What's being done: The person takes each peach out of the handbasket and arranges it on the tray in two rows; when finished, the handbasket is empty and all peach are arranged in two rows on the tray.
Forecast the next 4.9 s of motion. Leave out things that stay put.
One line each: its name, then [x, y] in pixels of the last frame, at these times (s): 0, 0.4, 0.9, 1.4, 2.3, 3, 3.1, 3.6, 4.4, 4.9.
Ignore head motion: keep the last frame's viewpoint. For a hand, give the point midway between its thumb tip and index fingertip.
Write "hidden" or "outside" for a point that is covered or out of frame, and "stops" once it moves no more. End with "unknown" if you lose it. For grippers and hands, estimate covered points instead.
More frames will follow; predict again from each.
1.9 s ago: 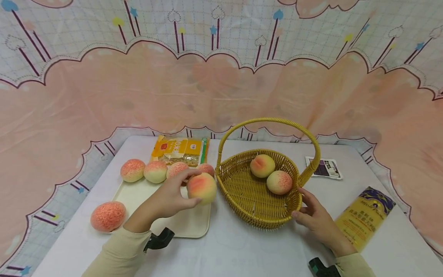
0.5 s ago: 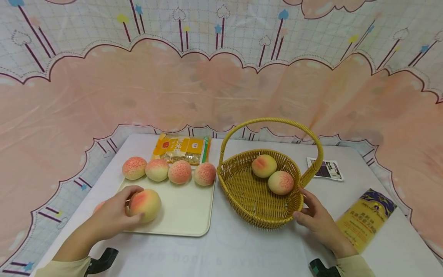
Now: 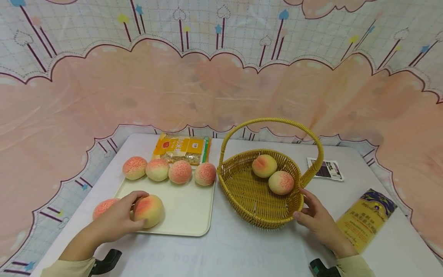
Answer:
yellow peach with red blush: [149, 212] [150, 210] [147, 211] [140, 212] stops
left hand: [145, 208] [150, 206] [147, 204] [140, 205] [141, 206] [143, 202] [146, 200] [175, 193] [240, 185] [267, 176]

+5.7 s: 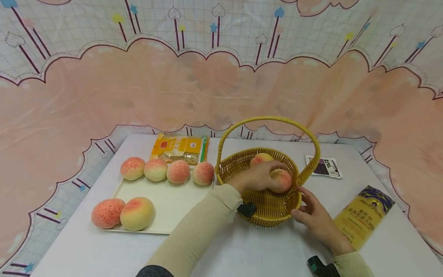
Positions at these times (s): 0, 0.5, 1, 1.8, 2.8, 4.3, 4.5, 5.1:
pink speckled peach: [280, 181] [279, 182] [276, 189] [274, 192] [264, 192] [202, 194] [191, 195] [179, 201]
left hand: [282, 177] [279, 181] [275, 183] [273, 190] [262, 187] [196, 189] [185, 190] [173, 197]

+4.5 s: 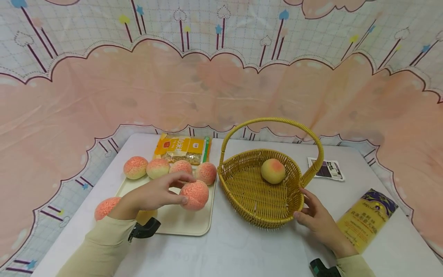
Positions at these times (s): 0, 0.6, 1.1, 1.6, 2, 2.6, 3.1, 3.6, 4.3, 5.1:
pink speckled peach: [194, 195] [182, 201] [179, 209] [178, 217] [179, 218] [178, 217] [174, 214] [171, 211] [167, 217] [167, 216]
left hand: [188, 190] [176, 197] [174, 205] [174, 211] [177, 212] [177, 212] [175, 210] [171, 206] [166, 212] [170, 207]

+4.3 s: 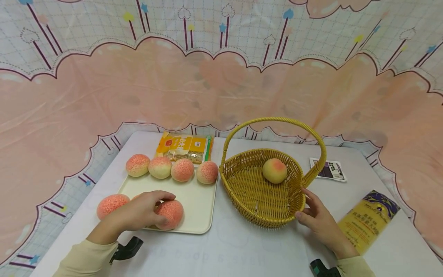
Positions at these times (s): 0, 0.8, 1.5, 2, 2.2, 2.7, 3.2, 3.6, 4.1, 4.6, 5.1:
yellow peach with red blush: [275, 171] [275, 171] [275, 171] [275, 171] [275, 171] [275, 171] [276, 171] [277, 174] [280, 179] stops
left hand: [168, 210] [171, 205] [219, 192] [253, 178] [262, 170] [275, 161] [276, 165] [274, 169] [273, 173] [276, 175] [278, 176]

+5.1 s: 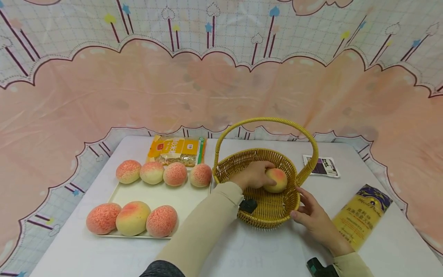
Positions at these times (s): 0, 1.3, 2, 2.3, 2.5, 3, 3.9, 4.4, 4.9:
yellow peach with red blush: [275, 180] [264, 191] [232, 193] [216, 193] [208, 193] [199, 196] [193, 207] [192, 211] [193, 213]
left hand: [271, 175] [258, 186] [225, 190] [209, 190] [201, 190] [191, 193] [187, 204] [186, 205] [186, 208]

